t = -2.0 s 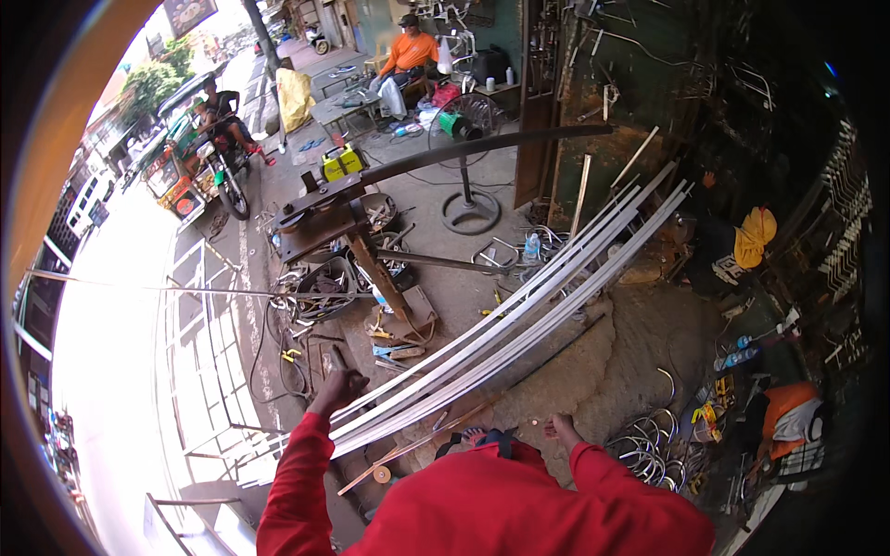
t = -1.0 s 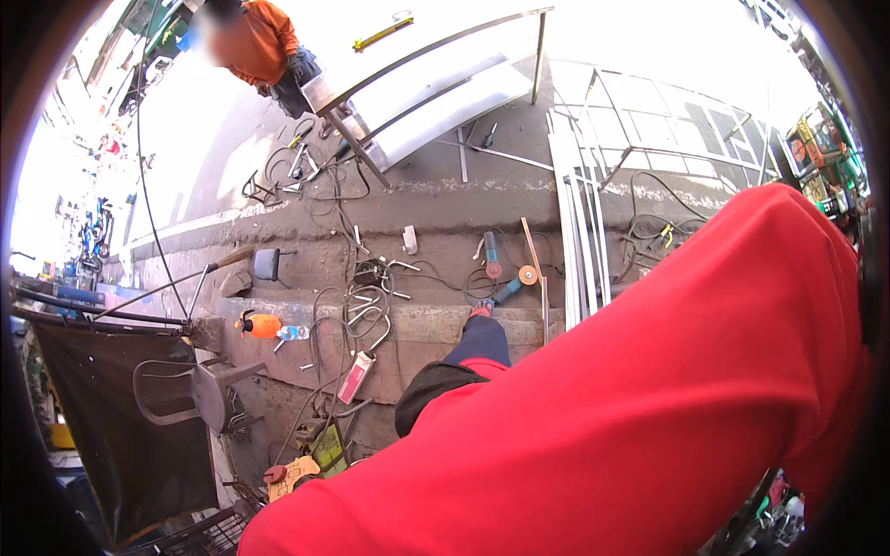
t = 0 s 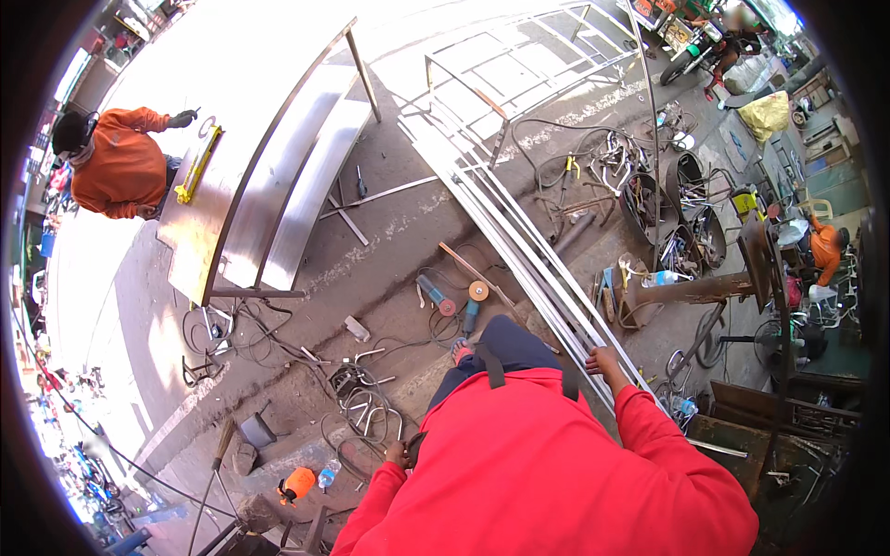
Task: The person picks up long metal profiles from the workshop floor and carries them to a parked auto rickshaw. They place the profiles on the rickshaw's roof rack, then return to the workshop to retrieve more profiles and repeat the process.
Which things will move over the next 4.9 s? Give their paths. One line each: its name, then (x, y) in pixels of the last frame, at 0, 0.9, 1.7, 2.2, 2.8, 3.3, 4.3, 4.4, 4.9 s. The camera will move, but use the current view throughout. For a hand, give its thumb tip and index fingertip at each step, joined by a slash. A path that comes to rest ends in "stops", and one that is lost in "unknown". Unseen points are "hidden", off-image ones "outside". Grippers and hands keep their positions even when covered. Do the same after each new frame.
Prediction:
left hand: (401, 427)/(408, 431) (354, 160)/(348, 170) (359, 8)/(357, 18) outside/(357, 5) outside outside outside outside outside
right hand: (591, 347)/(588, 354) (483, 153)/(480, 159) (453, 63)/(453, 66) (428, 21)/(429, 24) (507, 3)/(511, 9) (497, 6)/(493, 10) outside outside outside

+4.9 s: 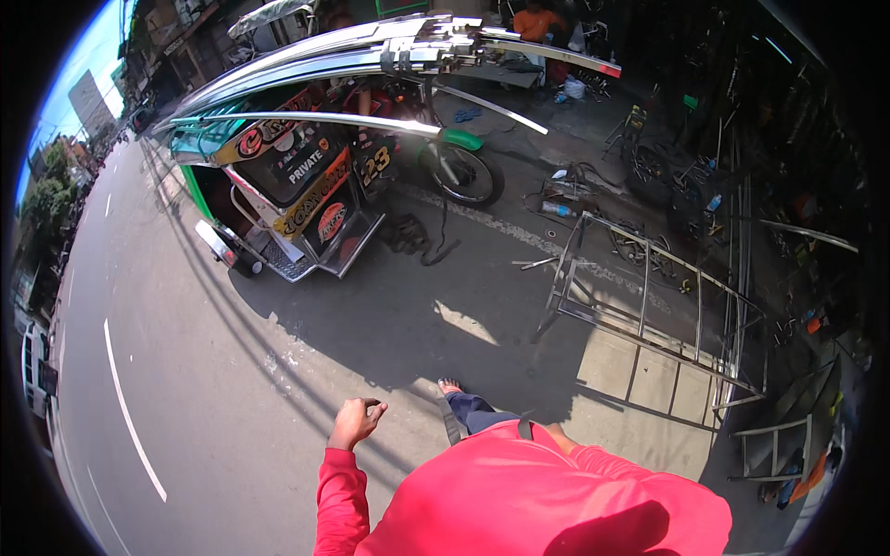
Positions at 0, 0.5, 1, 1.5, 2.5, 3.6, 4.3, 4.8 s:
left hand: (383, 404)/(376, 403) (321, 415)/(323, 422) (263, 406)/(271, 408) (181, 227)/(187, 235) (251, 90)/(255, 79) (242, 106)/(242, 99) (242, 104)/(239, 94) (236, 103)/(234, 95)
right hand: (536, 430)/(539, 435) (432, 310)/(433, 317) (292, 270)/(299, 266) (245, 132)/(250, 121) (332, 63)/(352, 52) (342, 58)/(361, 52) (330, 76)/(351, 55) (314, 76)/(327, 57)

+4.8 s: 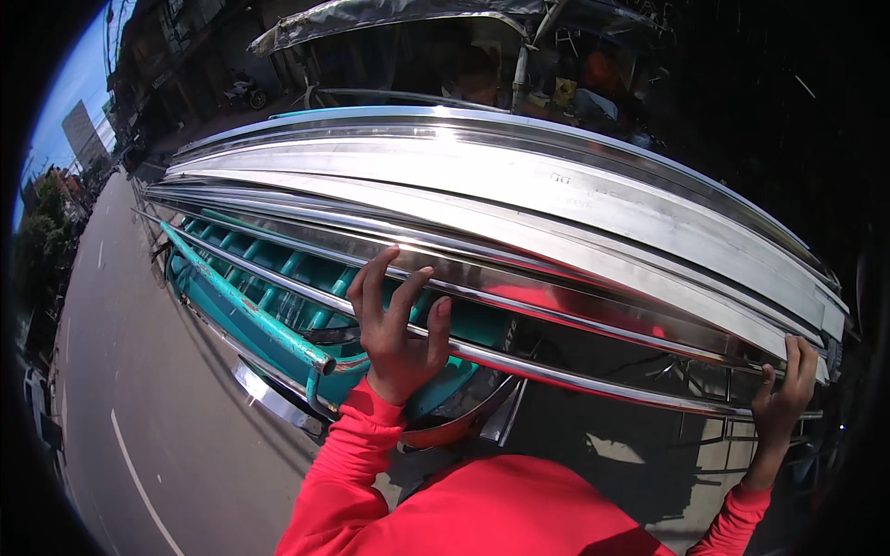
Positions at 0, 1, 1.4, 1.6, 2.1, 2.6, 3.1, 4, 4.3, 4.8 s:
strapped bundle of long metal profiles: (403, 183) (403, 183) (403, 183) (403, 183) (403, 183) (662, 216) (640, 217) (541, 199) (447, 166) (535, 191)
left hand: (441, 300)/(429, 271) (421, 279)/(417, 269) (426, 291)/(423, 278) (432, 292)/(427, 283) (513, 360)/(515, 334) (587, 401)/(587, 382) (580, 417)/(585, 392) (754, 322)/(755, 235) (761, 323)/(752, 232) (771, 334)/(770, 237)
right hand: (770, 363)/(793, 332) (753, 367)/(762, 368) (736, 438)/(738, 433) (716, 431)/(710, 421) (770, 399)/(766, 383) (812, 369)/(814, 342) (813, 353)/(814, 327) (823, 384)/(822, 351) (820, 378)/(814, 350) (819, 388)/(820, 358)

